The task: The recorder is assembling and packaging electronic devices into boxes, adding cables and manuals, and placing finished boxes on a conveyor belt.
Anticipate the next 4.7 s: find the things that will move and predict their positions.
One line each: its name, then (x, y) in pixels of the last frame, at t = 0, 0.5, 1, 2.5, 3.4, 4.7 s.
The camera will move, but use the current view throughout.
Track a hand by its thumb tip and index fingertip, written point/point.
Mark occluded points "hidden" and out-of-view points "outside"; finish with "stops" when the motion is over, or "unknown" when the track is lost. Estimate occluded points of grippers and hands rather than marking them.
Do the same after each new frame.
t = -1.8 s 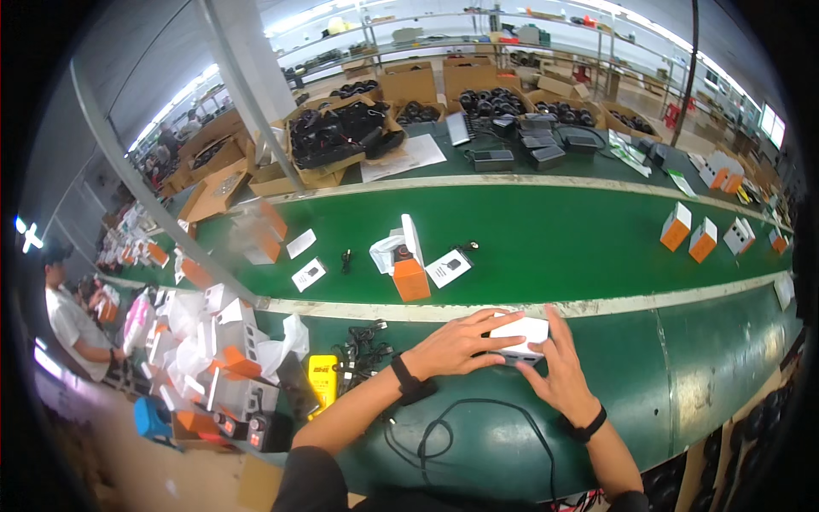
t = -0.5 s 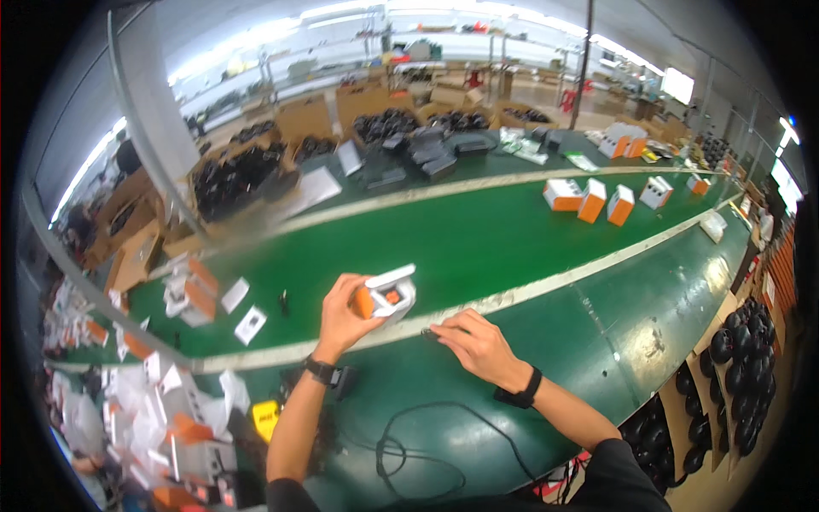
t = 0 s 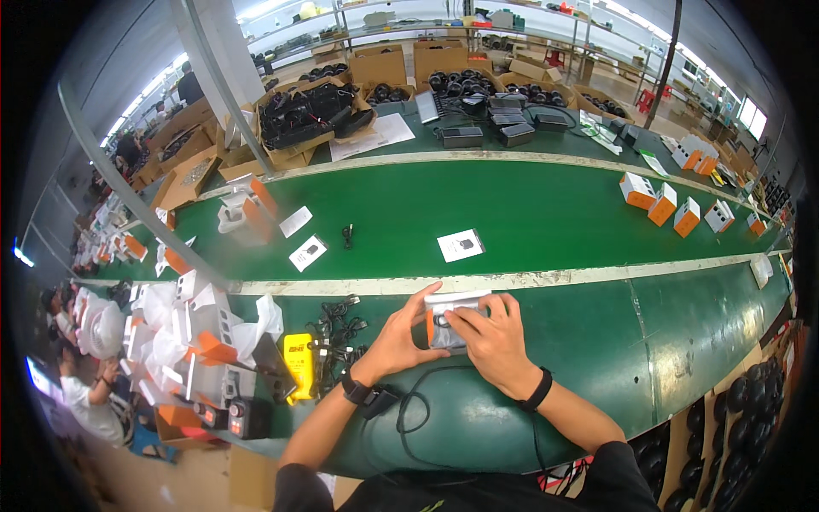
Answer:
white and orange product box: (454, 321) (460, 329) (457, 331) (654, 210) stops
white and orange product box: (243, 220) (243, 220) (243, 220) (243, 220) (243, 220) (310, 208)
small coiled black cable: (347, 236) (347, 236) (347, 236) (347, 236) (347, 236) (483, 227)
white printed manual: (459, 244) (459, 244) (459, 244) (505, 243) (240, 469) hidden
white printed manual: (307, 253) (307, 253) (307, 253) (354, 230) (239, 464) hidden
left hand: (455, 352)/(442, 282) (449, 327)/(460, 299) (449, 356)/(469, 333) (363, 238)/(352, 216) (266, 445)/(256, 436) (320, 234)/(294, 200)
right hand: (470, 331)/(452, 313) (470, 349)/(484, 326) (482, 352)/(479, 339) (527, 254)/(536, 251) (384, 420)/(368, 361) (479, 209)/(478, 201)

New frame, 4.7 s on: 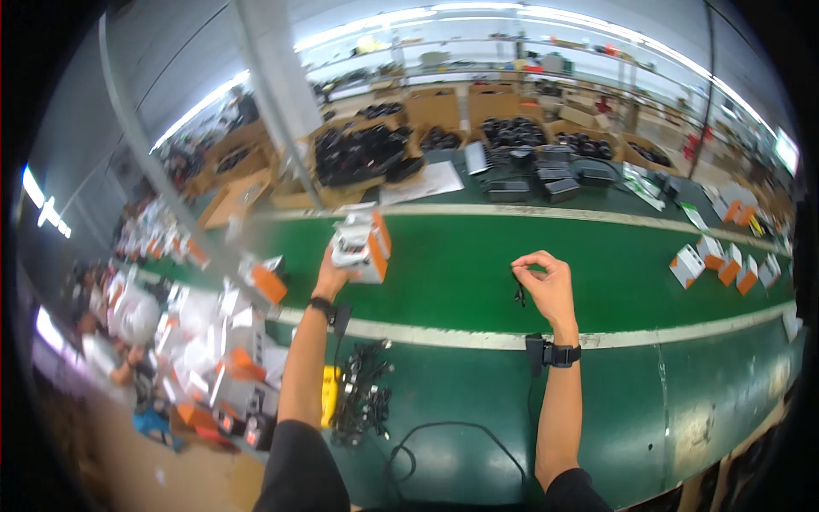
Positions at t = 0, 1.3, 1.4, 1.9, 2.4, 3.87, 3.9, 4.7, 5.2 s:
white and orange product box: (358, 251) (444, 392) (448, 390) (435, 402) (432, 404) (467, 354) (488, 341) (625, 305) (625, 305)
white and orange product box: (374, 225) (374, 225) (374, 225) (374, 225) (374, 225) (374, 225) (374, 225) (379, 377) (359, 401)
small coiled black cable: (518, 289) (449, 379) (451, 375) hidden hidden hidden hidden hidden hidden
small coiled black cable: (327, 287) (327, 287) (327, 287) (327, 287) (327, 287) (327, 287) (327, 287) (327, 287) (422, 306)
left hand: (366, 274)/(344, 238) (464, 379)/(453, 352) (466, 385)/(456, 352) (458, 396)/(472, 373) (454, 400)/(470, 383) (446, 312)/(437, 281) (449, 298)/(436, 254) (430, 381)/(407, 337) (415, 407)/(399, 368)
right hand: (518, 269)/(518, 262) (477, 395)/(473, 379) (480, 389)/(477, 371) (481, 414)/(481, 396) (486, 401)/(479, 386) (514, 370)/(507, 344) (529, 357)/(525, 329) (474, 297)/(457, 281) (435, 309)/(427, 301)

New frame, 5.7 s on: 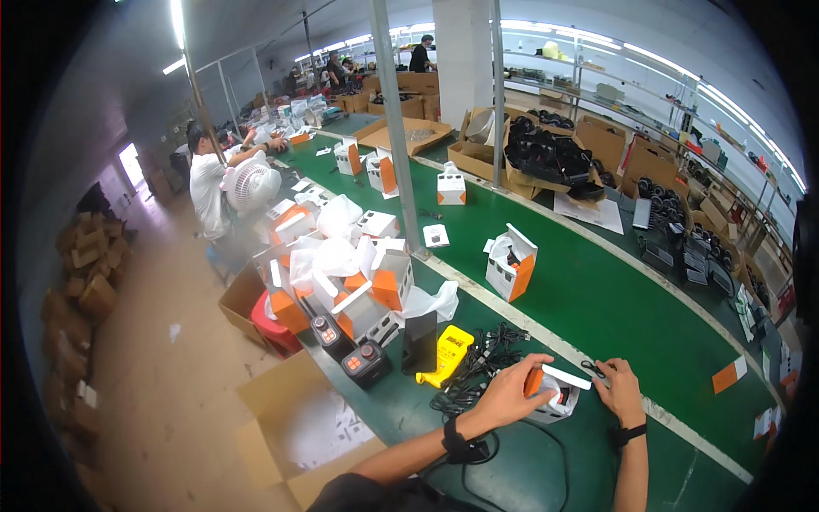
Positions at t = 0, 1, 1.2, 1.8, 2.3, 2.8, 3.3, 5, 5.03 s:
white and orange product box: (553, 392) (552, 394) (555, 385) (545, 402) (567, 384) (689, 346) (735, 370) stops
white and orange product box: (511, 265) (511, 265) (511, 265) (511, 265) (511, 265) (568, 294) (570, 384) stops
small coiled black cable: (592, 370) (559, 395) (549, 396) hidden hidden hidden hidden hidden hidden
bunch of white printed manuals: (435, 236) (435, 236) (435, 236) (435, 236) (435, 236) (435, 236) (435, 236) (534, 287) (523, 284)
left hand: (555, 396)/(551, 359) (543, 400)/(550, 364) (551, 387)/(557, 368) (540, 416)/(558, 397) (528, 414)/(555, 399) (553, 315)/(563, 263) (553, 411)/(555, 362) (538, 299)/(538, 273) (531, 297)/(530, 271)
right hand: (602, 380)/(603, 366) (570, 409)/(567, 388) (561, 411)/(568, 389) (572, 420)/(579, 404) (550, 418)/(561, 396) (663, 375)/(682, 356) (589, 412)/(603, 370) (570, 418)/(577, 387) (571, 419)/(579, 387)

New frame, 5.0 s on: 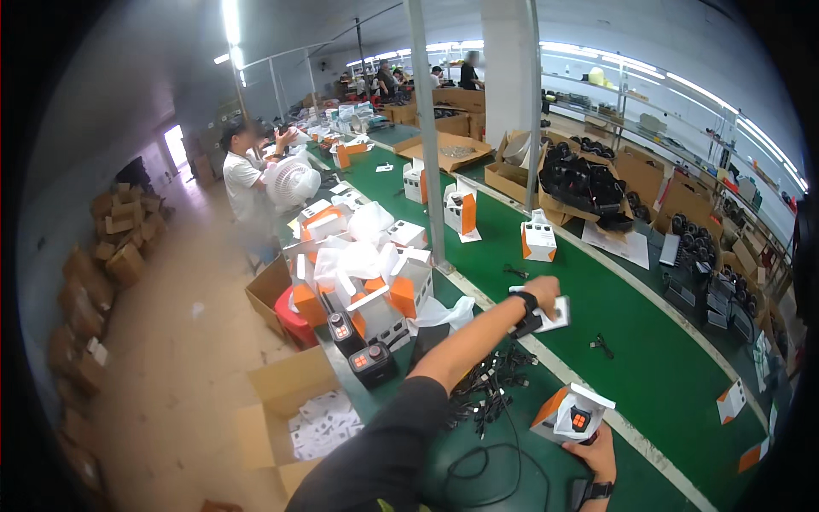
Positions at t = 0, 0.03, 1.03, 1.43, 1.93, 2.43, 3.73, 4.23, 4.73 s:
small coiled black cable: (600, 344) (600, 344) (600, 344) (600, 344) (600, 344) (600, 344) (552, 403) (564, 394) (581, 414)
bunch of white printed manuals: (550, 314) (540, 309) (537, 310) (580, 314) (284, 426) hidden hidden hidden hidden
left hand: (554, 326)/(558, 300) (548, 324)/(551, 298) (532, 324)/(532, 302) (571, 308)/(561, 302) (282, 425)/(282, 425) (295, 408)/(297, 407) (564, 409)/(578, 377) (560, 408)/(568, 381) (571, 409)/(588, 384)
right hand: (565, 448)/(578, 418) (566, 449)/(580, 419) (563, 449)/(579, 418) (567, 450)/(581, 420) (578, 438)/(595, 411) (606, 427)/(614, 401) (573, 419)/(574, 413) (578, 418)/(576, 407) (588, 432)/(607, 415)

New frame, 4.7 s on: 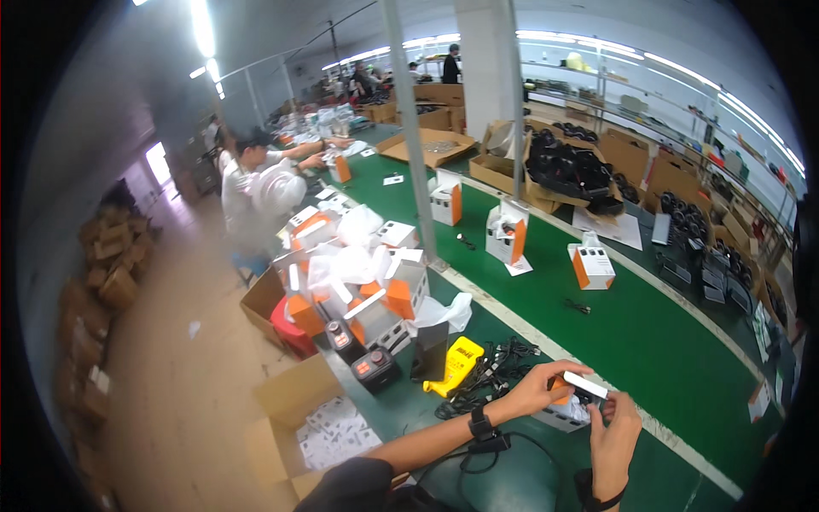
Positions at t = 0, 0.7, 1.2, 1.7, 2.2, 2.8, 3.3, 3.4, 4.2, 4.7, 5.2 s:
white and orange product box: (572, 399) (579, 402) (594, 396) (631, 378) (748, 359) stops
white and orange product box: (591, 265) (591, 265) (591, 265) (591, 265) (625, 278) (621, 296) (616, 370) (613, 400) (597, 403) (584, 412) (577, 410)
small coiled black cable: (577, 306) (577, 306) (577, 306) (577, 306) (577, 306) (613, 354) (639, 420) (621, 433) (613, 400) hidden hidden
left hand: (574, 392)/(588, 366) (560, 425)/(579, 392) (559, 421)/(580, 405) (558, 396)/(588, 377) (616, 297)/(601, 259) (619, 296)/(604, 291) (585, 383)/(584, 376) (563, 408)/(567, 399) (576, 406)/(591, 374) (560, 426)/(584, 413) (548, 426)/(579, 419)
right hand: (594, 414)/(611, 395) (589, 417)/(601, 401) (580, 423)/(587, 407) (574, 407)/(600, 365) (633, 370)/(658, 345) (611, 367)/(615, 361) (611, 434)/(620, 426) (589, 446)/(594, 437) (586, 424)/(593, 406) (576, 441)/(588, 433) (573, 435)/(589, 422)

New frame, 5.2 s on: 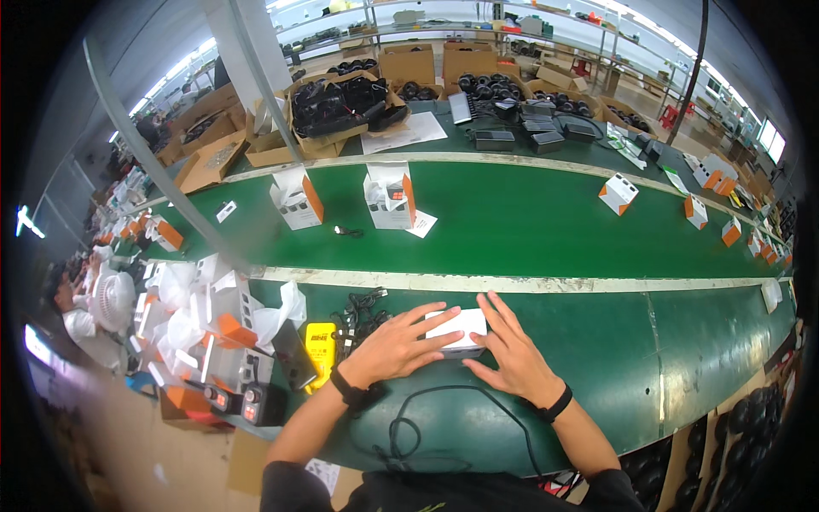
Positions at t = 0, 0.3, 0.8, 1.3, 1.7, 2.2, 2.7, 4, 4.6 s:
white and orange product box: (456, 332) (507, 271) (601, 205) stops
white and orange product box: (390, 197) (390, 197) (432, 206) (465, 314) (465, 314) (465, 314) (465, 314) (455, 317) (462, 317)
small coiled black cable: (348, 232) (348, 232) (348, 232) (348, 232) (348, 232) (348, 232) (348, 232) (348, 232) (502, 279)
white printed manual: (421, 224) (421, 224) (442, 231) (451, 234) (360, 280) (283, 462) hidden hidden hidden
left hand: (443, 359)/(467, 336) (412, 272)/(405, 227) (429, 237)/(416, 207) (422, 370)/(408, 299) (328, 429)/(316, 381) (293, 464)/(287, 455) (277, 479)/(277, 480) (463, 326)/(425, 261) (460, 346)/(434, 288)
right hand: (474, 352)/(479, 333) (518, 288)/(533, 271) (470, 228)/(473, 219) (477, 248)/(480, 232) (484, 246)/(484, 235) (353, 428)/(315, 415) (462, 379)/(450, 371) (471, 258)/(467, 257) (512, 289)/(515, 275)

